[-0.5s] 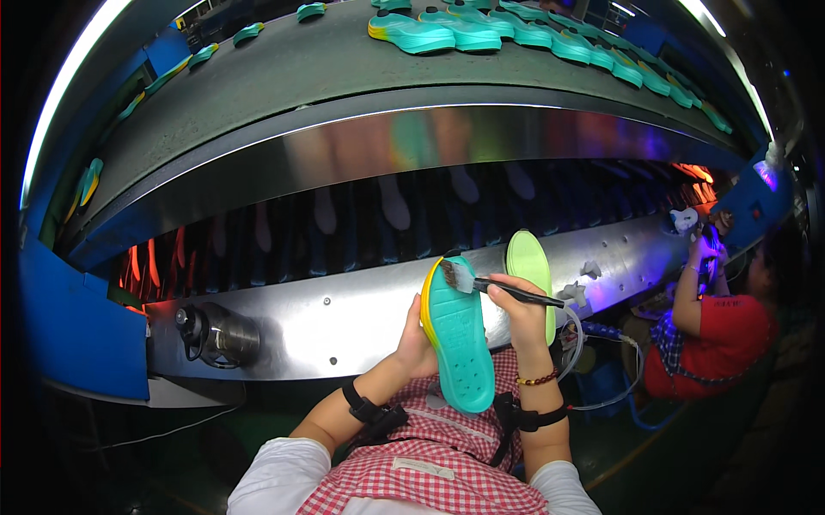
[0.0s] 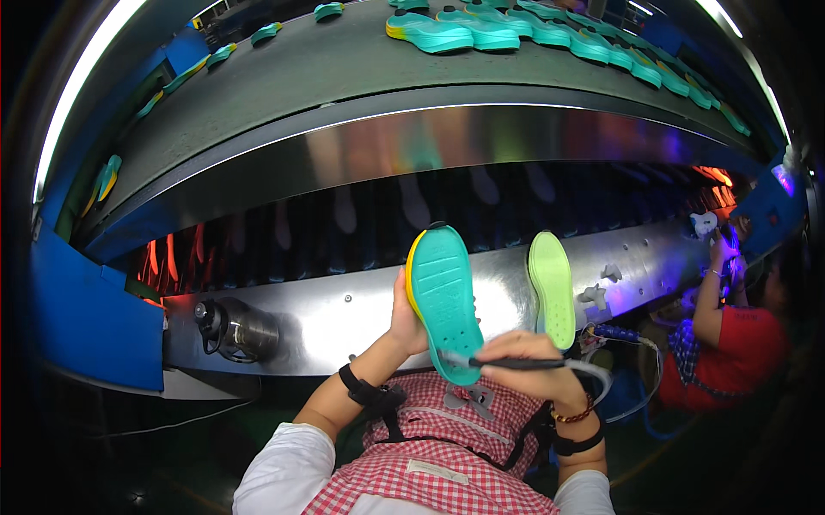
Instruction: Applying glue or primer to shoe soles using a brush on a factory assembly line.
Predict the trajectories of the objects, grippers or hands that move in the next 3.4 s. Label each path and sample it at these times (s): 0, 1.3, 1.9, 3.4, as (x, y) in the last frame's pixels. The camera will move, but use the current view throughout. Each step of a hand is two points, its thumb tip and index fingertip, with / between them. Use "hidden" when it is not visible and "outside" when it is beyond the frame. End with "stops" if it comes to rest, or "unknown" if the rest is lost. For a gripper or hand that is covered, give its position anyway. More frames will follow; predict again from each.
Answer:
teal shoe sole with yellow edge: (445, 304) (408, 255) (404, 264) (485, 342)
black glue brush with hose: (508, 363) (533, 343) (548, 361) (509, 389)
left hand: (402, 269)/(462, 273) (338, 251)/(419, 222) (332, 255)/(414, 226) (458, 327)/(480, 336)
right hand: (491, 369)/(485, 355) (502, 361)/(498, 346) (501, 373)/(496, 357) (502, 399)/(487, 389)

